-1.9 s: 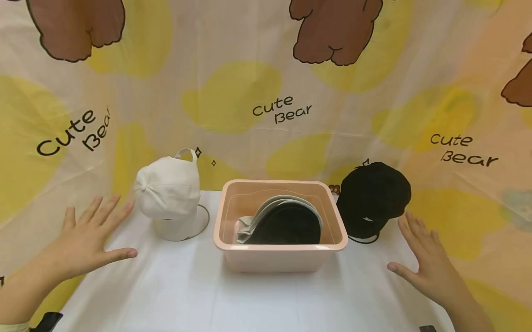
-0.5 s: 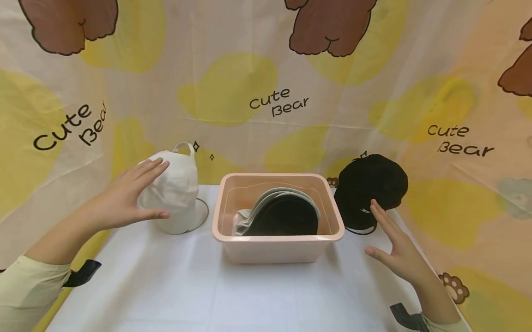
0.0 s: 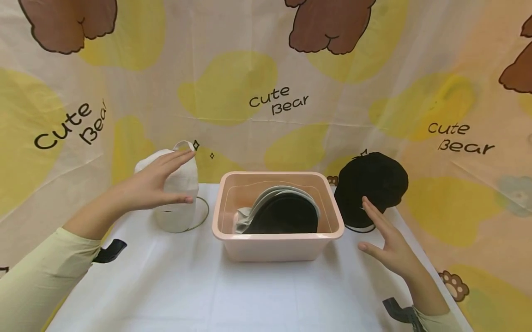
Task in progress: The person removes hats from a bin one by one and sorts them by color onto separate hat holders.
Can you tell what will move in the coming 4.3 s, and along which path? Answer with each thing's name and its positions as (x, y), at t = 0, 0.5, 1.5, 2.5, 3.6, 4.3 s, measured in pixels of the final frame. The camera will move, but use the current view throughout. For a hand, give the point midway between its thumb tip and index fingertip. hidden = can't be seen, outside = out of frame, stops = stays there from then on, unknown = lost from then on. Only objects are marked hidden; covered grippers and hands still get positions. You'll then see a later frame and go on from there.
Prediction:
white COLORADO baseball cap: (280, 188) (280, 188) (280, 188) (280, 188) (281, 186) (274, 179)
left hand: (191, 176) (220, 167) (262, 174) (271, 190) (266, 188) (263, 168)
right hand: (357, 226) (348, 225) (339, 225) (335, 222) (331, 220) (330, 219)

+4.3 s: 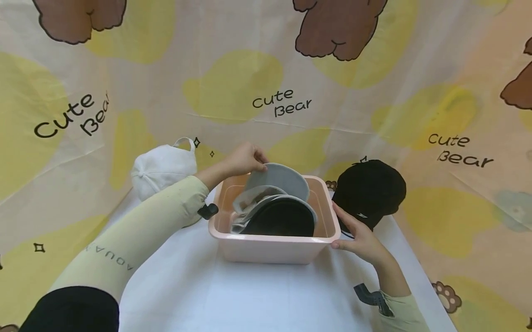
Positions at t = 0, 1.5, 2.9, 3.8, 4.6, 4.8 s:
white COLORADO baseball cap: (274, 181) (277, 163) (259, 137) (212, 112) (169, 114) (168, 118)
left hand: (264, 169) (263, 139) (217, 113) (161, 104) (118, 129) (115, 138)

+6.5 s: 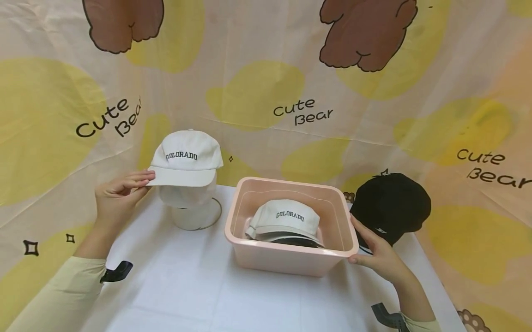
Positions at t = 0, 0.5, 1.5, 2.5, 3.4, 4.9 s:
white COLORADO baseball cap: (186, 159) (186, 167) (187, 183) (196, 176) stops
left hand: (143, 186) (141, 198) (141, 219) (159, 199) (233, 186) (286, 217)

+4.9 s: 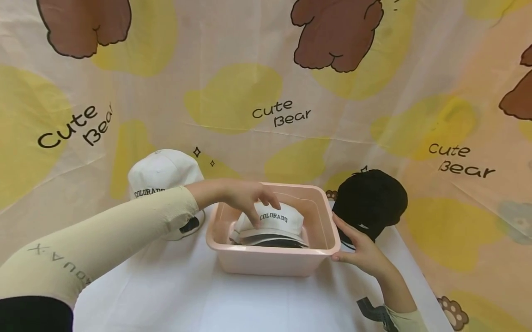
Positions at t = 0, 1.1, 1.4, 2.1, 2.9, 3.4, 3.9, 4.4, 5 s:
white COLORADO baseball cap: (271, 222) (272, 223) (274, 219) (268, 208) (273, 188) (270, 167) (258, 156) (236, 140) (225, 126)
left hand: (267, 219) (267, 231) (266, 221) (263, 197) (255, 172) (243, 153) (227, 144) (201, 130) (187, 119)

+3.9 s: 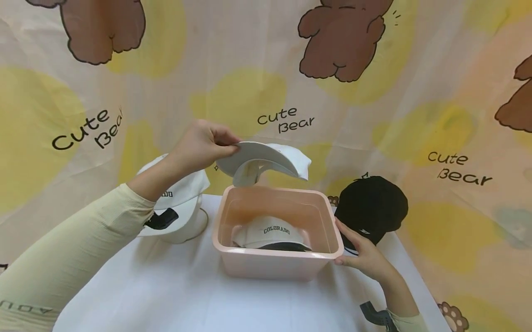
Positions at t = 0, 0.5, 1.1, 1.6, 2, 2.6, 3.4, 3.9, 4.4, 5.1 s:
white COLORADO baseball cap: (266, 160) (245, 144) (234, 131) (227, 126) (222, 124) (225, 118) (226, 116) (222, 108) (216, 111) (205, 107)
left hand: (237, 148) (213, 135) (200, 124) (189, 121) (183, 118) (187, 115) (189, 118) (178, 108) (163, 113) (158, 109)
right hand: (333, 240) (332, 241) (333, 242) (334, 216) (308, 185) (264, 152) (231, 125) (236, 126) (249, 126) (246, 131)

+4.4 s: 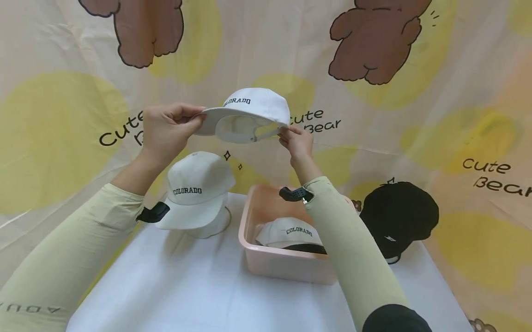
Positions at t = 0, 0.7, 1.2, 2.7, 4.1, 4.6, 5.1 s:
white COLORADO baseball cap: (248, 113) (239, 108) (230, 109) (204, 132) (200, 162) (200, 169) (198, 177)
left hand: (201, 113) (197, 110) (188, 116) (163, 151) (169, 187) (170, 199) (169, 211)
right hand: (276, 127) (273, 132) (302, 144) (363, 214) (358, 240) stops

